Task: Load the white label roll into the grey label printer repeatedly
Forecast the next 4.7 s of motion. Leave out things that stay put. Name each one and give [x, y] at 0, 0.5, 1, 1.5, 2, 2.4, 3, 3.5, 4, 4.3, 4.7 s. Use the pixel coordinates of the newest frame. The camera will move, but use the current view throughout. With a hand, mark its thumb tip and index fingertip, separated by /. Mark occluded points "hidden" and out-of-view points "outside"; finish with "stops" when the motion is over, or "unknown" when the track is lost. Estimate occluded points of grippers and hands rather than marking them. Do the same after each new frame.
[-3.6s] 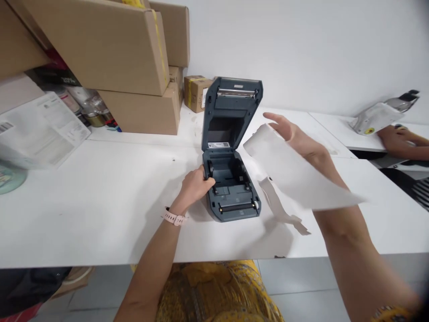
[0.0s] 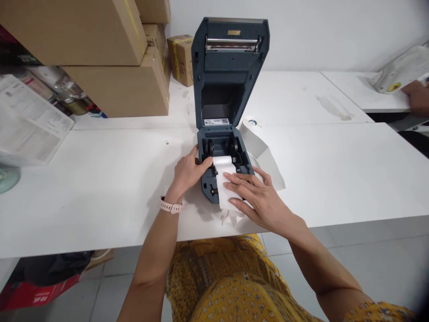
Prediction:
grey label printer: [221, 133] [223, 133] [226, 135] [226, 159] [227, 159] [227, 159] [226, 158] [224, 160] [232, 155] [226, 139] [222, 134]
left hand: [210, 157]/[207, 149] [245, 209]/[248, 187] [242, 226]/[248, 207] [237, 231]/[247, 214] [215, 211]/[222, 195] [235, 203]/[243, 221] [243, 208]/[244, 225] [197, 146]/[200, 146] [199, 155]/[199, 145] [207, 160]/[199, 144] [209, 155]/[200, 143]
right hand: [231, 199]/[224, 187] [255, 175]/[246, 172] [283, 7]/[244, 39] [250, 192]/[233, 176] [252, 191]/[231, 177] [253, 190]/[232, 177] [242, 183]/[230, 171] [231, 188]/[229, 172] [261, 194]/[283, 154] [255, 122]/[307, 44] [240, 95]/[241, 60]

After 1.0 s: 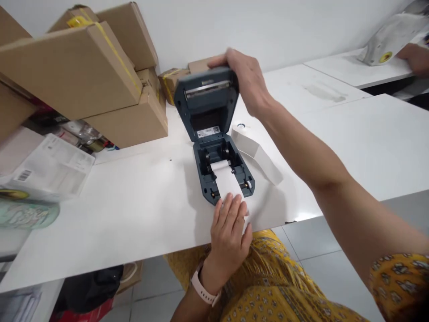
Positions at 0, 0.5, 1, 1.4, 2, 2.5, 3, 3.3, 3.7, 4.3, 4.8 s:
grey label printer: [214, 143] [220, 164] [222, 164] [221, 163] [220, 163] [219, 165] [224, 159] [215, 147] [214, 143] stops
narrow white paper roll: [220, 166] [220, 166] [220, 166] [220, 166] [220, 166] [220, 166] [220, 166] [220, 166] [220, 166] [217, 165] [247, 129]
left hand: [246, 222]/[247, 203] [238, 226]/[241, 208] [215, 211]/[219, 196] [233, 201]/[246, 218] [242, 204]/[247, 221] [190, 157]/[195, 157] [196, 165]/[196, 156] [204, 168]/[196, 155] [205, 163]/[196, 154] [205, 166]/[188, 147] [204, 166]/[189, 148]
right hand: [225, 46]/[207, 70] [245, 188]/[227, 177] [247, 187]/[227, 178] [247, 187]/[227, 178] [234, 181]/[224, 173] [227, 188]/[223, 174] [251, 188]/[260, 149] [227, 129]/[245, 68] [214, 111]/[207, 87] [215, 164]/[212, 168] [260, 139]/[232, 124]

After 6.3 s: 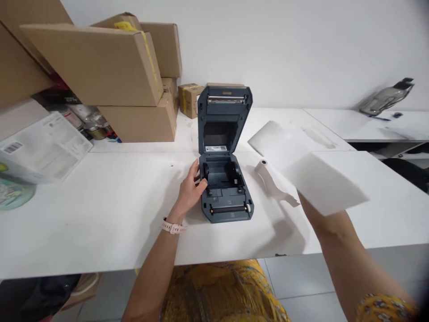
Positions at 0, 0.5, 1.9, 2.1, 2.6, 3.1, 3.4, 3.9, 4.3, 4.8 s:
grey label printer: [221, 158] [220, 153] [218, 155] [219, 155] [219, 154] [220, 157] [221, 156] [221, 156] [225, 161] [224, 179]
wide white label roll: [238, 159] [224, 168] [220, 177] [220, 177] [220, 172] [221, 174] [221, 174] [221, 174] [221, 174] hidden
left hand: [207, 178]/[197, 159] [205, 179]/[197, 160] [205, 179]/[192, 159] [205, 179]/[191, 158] [205, 180]/[193, 159] [204, 178]/[196, 162] [234, 211]/[237, 190] [239, 221]/[239, 197] [234, 242]/[242, 224] [216, 191]/[199, 170]

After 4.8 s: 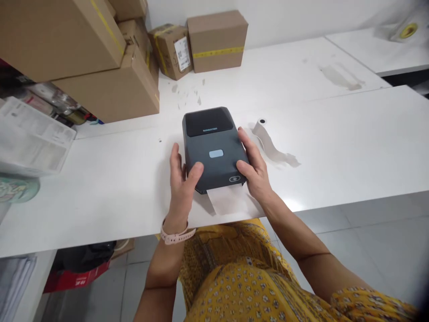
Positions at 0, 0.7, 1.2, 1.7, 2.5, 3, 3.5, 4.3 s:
grey label printer: [213, 148] [214, 151] [213, 151] [214, 151] [215, 152] [215, 152] [215, 152] [206, 127]
left hand: [197, 164]/[179, 143] [203, 184]/[187, 164] [222, 209]/[226, 216] [195, 202]/[200, 216] [201, 192]/[186, 170] [197, 193]/[184, 170] [190, 196]/[183, 169] [192, 153]/[188, 146]
right hand: [237, 163]/[237, 134] [236, 169]/[239, 137] [237, 171]/[239, 141] [225, 179]/[221, 161] [253, 169]/[246, 141] [250, 164]/[238, 143] [249, 163]/[240, 141] outside

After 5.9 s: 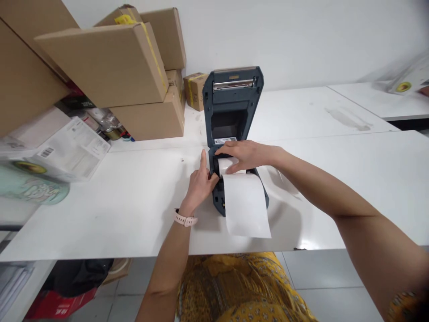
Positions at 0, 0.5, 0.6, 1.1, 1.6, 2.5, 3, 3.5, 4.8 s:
wide white label roll: [231, 166] [255, 156] [278, 145] [261, 150] stops
narrow white paper roll: hidden hidden hidden hidden [281, 156] [233, 175] stops
left hand: [214, 176]/[202, 150] [215, 174]/[203, 151] [214, 175]/[203, 150] [214, 174]/[204, 150] [214, 174]/[204, 151] [214, 175]/[206, 152] [213, 175]/[206, 153] [217, 173]/[211, 159] [206, 159]/[202, 153]
right hand: [227, 171]/[215, 155] [259, 175]/[229, 127] [278, 155]/[263, 98] [265, 152]/[260, 130] [286, 151]/[278, 152] [231, 176]/[226, 175] [234, 198]/[230, 184] [231, 207]/[227, 194] [283, 196]/[271, 185]

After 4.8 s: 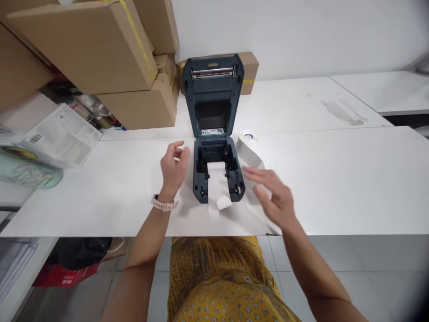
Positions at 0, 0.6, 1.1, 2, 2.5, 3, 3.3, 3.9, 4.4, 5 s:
grey label printer: [214, 140] [214, 140] [214, 166] [214, 164] [215, 164] [214, 166] [217, 167] [215, 150] [217, 144] [216, 142]
narrow white paper roll: [216, 167] [216, 167] [216, 167] [216, 167] [216, 167] [216, 167] [216, 167] [216, 167] [216, 167] [225, 161]
left hand: [187, 150]/[185, 144] [232, 222]/[230, 194] [174, 210]/[164, 184] [209, 190]/[190, 174] unknown
right hand: [251, 186]/[240, 175] [244, 36]/[234, 47] [234, 169]/[215, 163] [236, 176]/[231, 159] [239, 184]/[223, 175] [210, 184]/[212, 183] [239, 196]/[237, 175] [236, 154]/[241, 116] [213, 138]/[208, 140] [231, 169]/[214, 160]

